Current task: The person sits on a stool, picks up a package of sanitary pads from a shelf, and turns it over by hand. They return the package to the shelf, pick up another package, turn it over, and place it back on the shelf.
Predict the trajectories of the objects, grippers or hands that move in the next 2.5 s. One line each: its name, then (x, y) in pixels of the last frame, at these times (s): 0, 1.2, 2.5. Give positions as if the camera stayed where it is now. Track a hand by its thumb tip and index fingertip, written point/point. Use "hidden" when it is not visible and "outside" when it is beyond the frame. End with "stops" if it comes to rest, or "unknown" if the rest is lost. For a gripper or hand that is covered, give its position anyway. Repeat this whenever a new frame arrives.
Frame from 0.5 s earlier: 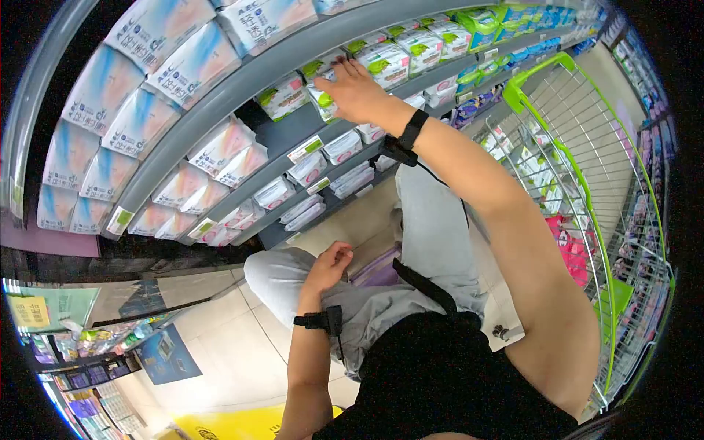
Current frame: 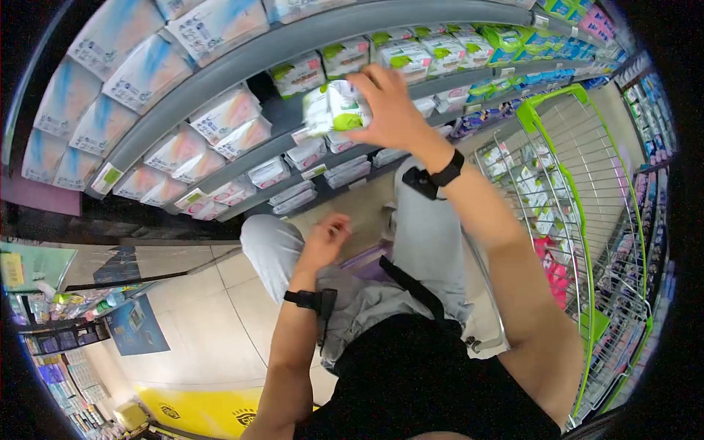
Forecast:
white and green sanitary pad package: (334, 108) (299, 215) (305, 218)
left hand: (345, 229)/(344, 220) (274, 228)/(273, 217) (281, 230)/(271, 222)
right hand: (352, 127)/(350, 84) (321, 196)/(317, 200) (334, 205)/(327, 200)

